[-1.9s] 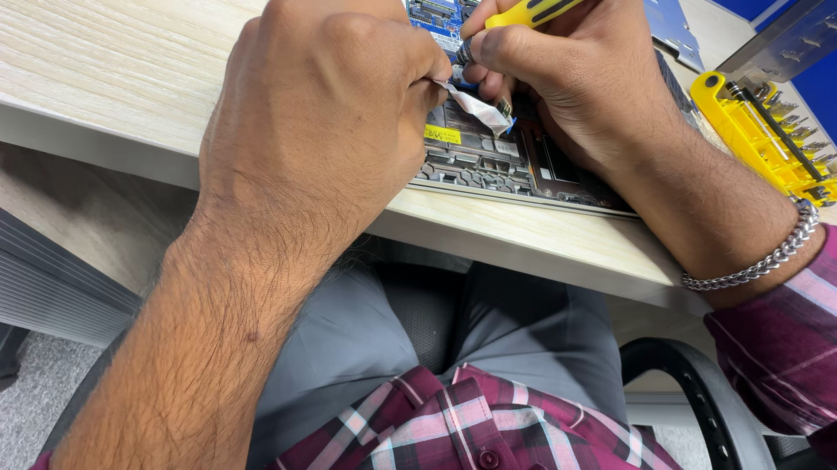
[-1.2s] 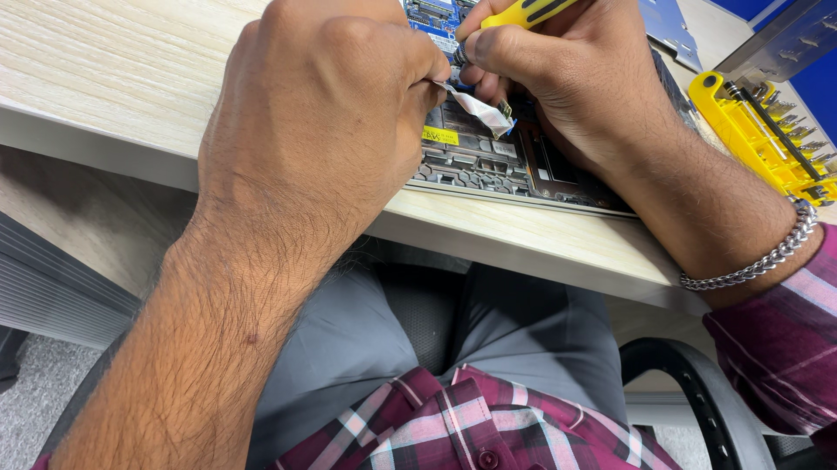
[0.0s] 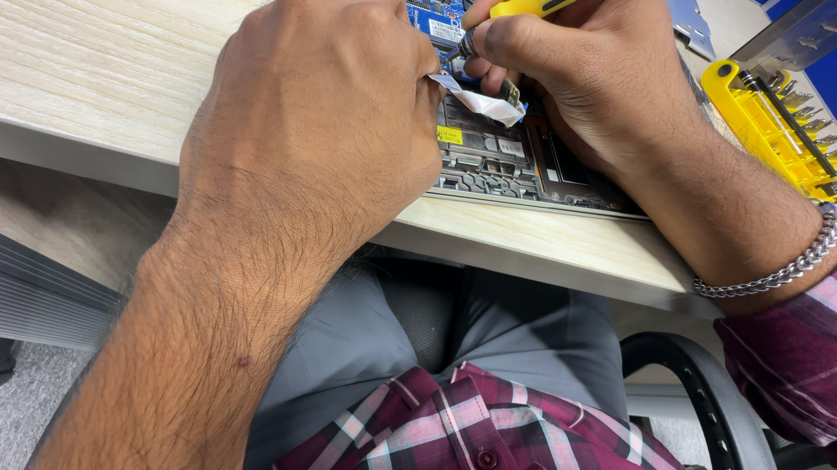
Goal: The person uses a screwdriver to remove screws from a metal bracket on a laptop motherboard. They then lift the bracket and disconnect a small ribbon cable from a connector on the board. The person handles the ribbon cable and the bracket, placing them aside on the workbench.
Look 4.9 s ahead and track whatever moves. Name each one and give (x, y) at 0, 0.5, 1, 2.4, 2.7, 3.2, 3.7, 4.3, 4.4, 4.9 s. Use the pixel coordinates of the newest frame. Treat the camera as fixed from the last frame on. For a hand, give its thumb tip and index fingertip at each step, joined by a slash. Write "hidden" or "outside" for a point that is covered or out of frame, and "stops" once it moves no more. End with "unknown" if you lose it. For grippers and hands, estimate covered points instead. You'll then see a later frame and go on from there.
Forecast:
yellow and black screwdriver: (536, 4) (531, 7) (533, 1) (454, 21) (454, 18) (456, 19) (449, 23) (517, 5) (516, 5) (498, 41)
white ribbon cable with small sensor board: (476, 102) (480, 108) (467, 116) (445, 123) (444, 134) (459, 108) (459, 100) (460, 92) stops
left hand: (417, 77)/(397, 61) (412, 87)/(395, 77) (421, 76)/(403, 78) (397, 88)/(368, 73) (402, 80)/(369, 58) (417, 74)/(385, 63) (409, 75)/(389, 65) (407, 69)/(380, 58) (408, 71)/(385, 49) (411, 73)/(389, 62)
right hand: (481, 43)/(470, 32) (487, 40)/(478, 25) (499, 28)/(484, 18) outside/(457, 17) outside/(456, 13) outside/(466, 25) outside/(460, 27) (462, 37)/(456, 27) (457, 39)/(453, 28) (464, 50)/(436, 18)

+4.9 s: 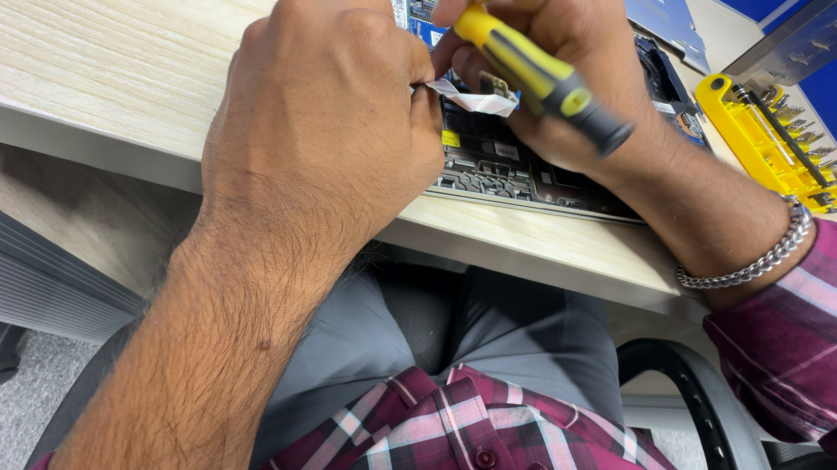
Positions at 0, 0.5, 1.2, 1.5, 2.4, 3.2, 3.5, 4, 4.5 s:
yellow and black screwdriver: (510, 55) (492, 72) (636, 4) (567, 144) (526, 167) (528, 168) (523, 170) stops
white ribbon cable with small sensor board: (471, 102) (461, 109) (444, 155) (442, 165) (439, 166) (440, 159) (441, 160) (446, 167) (440, 157)
left hand: (427, 84)/(406, 73) (426, 82)/(404, 74) (402, 85)/(416, 69) (424, 77)/(413, 88) (451, 91)/(430, 81) (436, 91)/(421, 81) (445, 78)/(444, 53) (428, 110)/(406, 67) (410, 93)/(413, 83)
right hand: (477, 63)/(452, 33) (460, 71)/(458, 44) (525, 37)/(534, 2) (495, 127)/(518, 96) (470, 159)/(488, 101) (475, 164)/(488, 114) stops

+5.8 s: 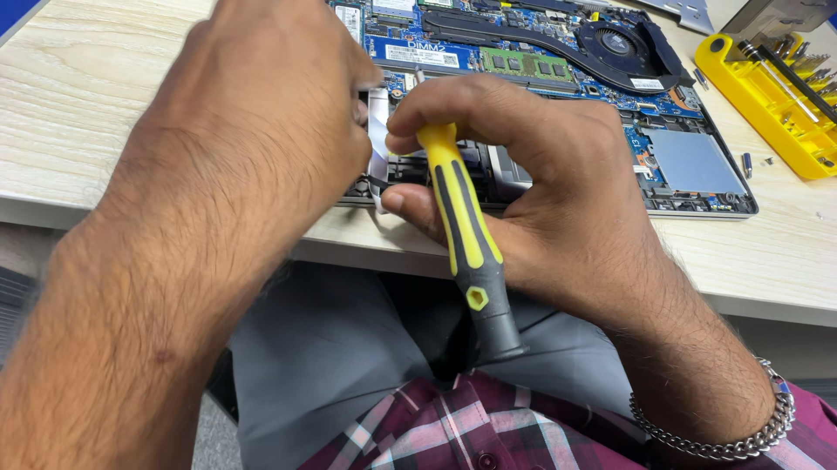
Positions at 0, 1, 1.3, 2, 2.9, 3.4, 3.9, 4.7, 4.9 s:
yellow and black screwdriver: (450, 180) (451, 221) (543, 194) (634, 144) (564, 162) (505, 161) (483, 147) (497, 152) (496, 154)
white ribbon cable with small sensor board: (378, 159) (398, 125) (448, 159) (522, 127) (500, 137) (472, 128) (445, 119) (449, 118) (454, 116)
left hand: (345, 103)/(354, 91) (346, 74)/(342, 46) (390, 131)/(382, 94) (442, 131)/(428, 126) (464, 137)/(448, 113) (465, 130)/(442, 100) (414, 94)/(426, 94) (411, 115)/(437, 96) (395, 108)/(421, 101)
right hand: (386, 205)/(407, 131) (392, 205)/(404, 169) (467, 197)/(480, 125) (552, 130)/(597, 62) (526, 154)/(540, 112) (500, 160)/(491, 108) (474, 139)/(471, 86) (458, 132)/(476, 105) (462, 131)/(479, 110)

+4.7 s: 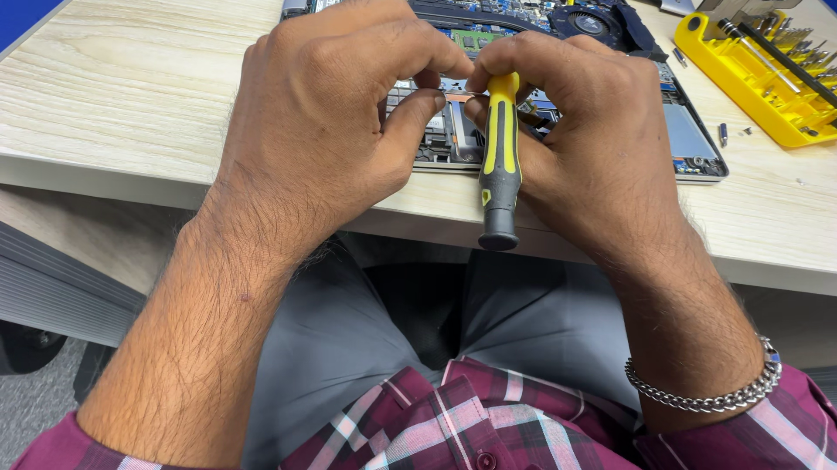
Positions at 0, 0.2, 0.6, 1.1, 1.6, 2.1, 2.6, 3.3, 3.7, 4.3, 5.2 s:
yellow and black screwdriver: (501, 124) (500, 127) (496, 124) (493, 127) (494, 128) (522, 96) (649, 46) (595, 128) (730, 109) (740, 156) (676, 156)
white ribbon cable with small sensor board: (460, 94) (465, 93) (461, 92) (459, 97) (460, 98) (475, 67) (483, 47) (478, 186) (565, 72) (561, 66) (529, 81)
left hand: (429, 91)/(451, 72) (415, 85)/(438, 76) (399, 88)/(425, 83) (397, 90)/(421, 92) (398, 98)/(421, 95) (379, 59)/(415, 38) (368, 46)/(363, 88) (492, 52)/(525, 35) (522, 121)/(472, 178) (521, 80)/(538, 102) (499, 87)/(506, 127)
right hand: (467, 108)/(483, 84) (471, 108)/(485, 89) (475, 107)/(481, 90) (471, 110)/(477, 90) (473, 113)/(477, 90) (493, 91)/(507, 56) (564, 40)/(576, 21) (507, 145)/(519, 122) (610, 36)/(631, 31) (630, 46)/(614, 53) (583, 91)/(590, 81)

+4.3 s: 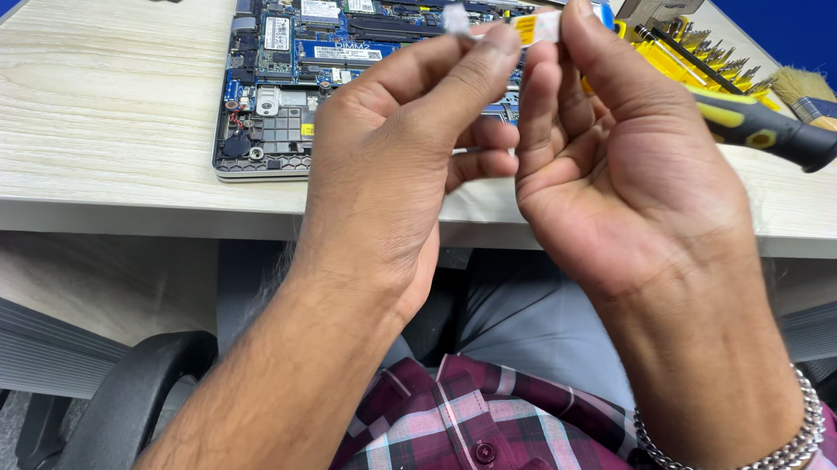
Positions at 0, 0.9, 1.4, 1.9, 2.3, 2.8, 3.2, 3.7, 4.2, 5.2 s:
yellow and black screwdriver: (693, 102) (639, 107) (644, 104) (643, 100) (644, 97) (643, 89) (644, 86) (648, 89) (646, 89) (683, 59)
white ribbon cable with small sensor board: (531, 29) (501, 46) (507, 46) (508, 47) (507, 47) (503, 45) (503, 47) (509, 48) (505, 59) (530, 109)
left hand: (501, 33)/(513, 63) (476, 49)/(485, 91) (479, 44)/(490, 91) (471, 44)/(488, 85) (472, 40)/(489, 81) (468, 33)/(475, 83) (471, 40)/(478, 87) (470, 23)/(476, 43) (462, 32)/(462, 48) (498, 66)/(510, 125)
right hand: (589, 10)/(573, 21) (551, 54)/(555, 48) (554, 53)/(569, 37) (556, 58)/(578, 37) (556, 59)/(575, 36) (558, 63)/(580, 20) (559, 68)/(572, 29) (551, 64)/(567, 19) (556, 59)/(563, 20) (583, 46)/(605, 56)

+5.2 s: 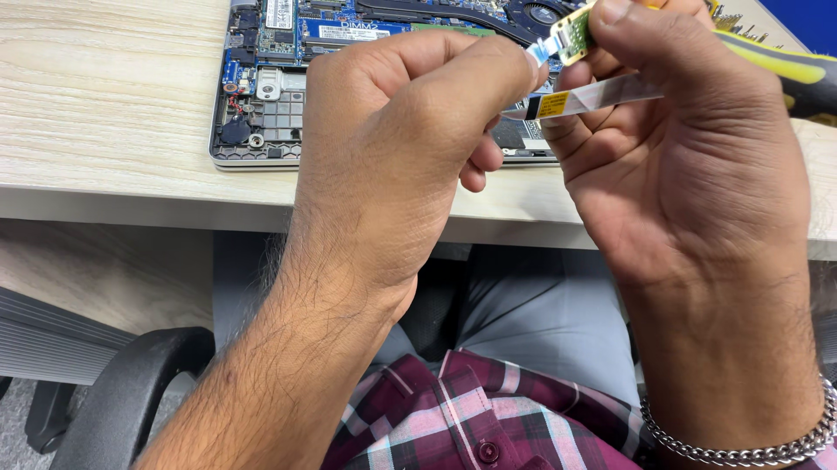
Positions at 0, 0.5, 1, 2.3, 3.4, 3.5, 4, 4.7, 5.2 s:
yellow and black screwdriver: (732, 50) (732, 67) (753, 76) (770, 34) (708, 45) (705, 46) (728, 50) (735, 62) (711, 52)
white ribbon cable with small sensor board: (556, 103) (552, 117) (541, 129) (554, 31) (564, 49) (558, 50) (559, 47) (556, 50) (551, 53)
left hand: (526, 52)/(534, 120) (540, 53)/(531, 138) (541, 70)/(527, 136) (526, 72)/(516, 80) (522, 91)/(512, 78) (517, 94)/(507, 81) (505, 102)/(494, 89) (507, 100)/(495, 88) (516, 104)/(501, 83)
right hand: (617, 33)/(641, 45) (609, 38)/(632, 25) (617, 42)/(613, 27) (652, 38)/(651, 40) (606, 23)/(610, 20) (606, 35)/(614, 10) (621, 40)/(607, 13) (627, 33)/(604, 26) (601, 40)/(597, 43)

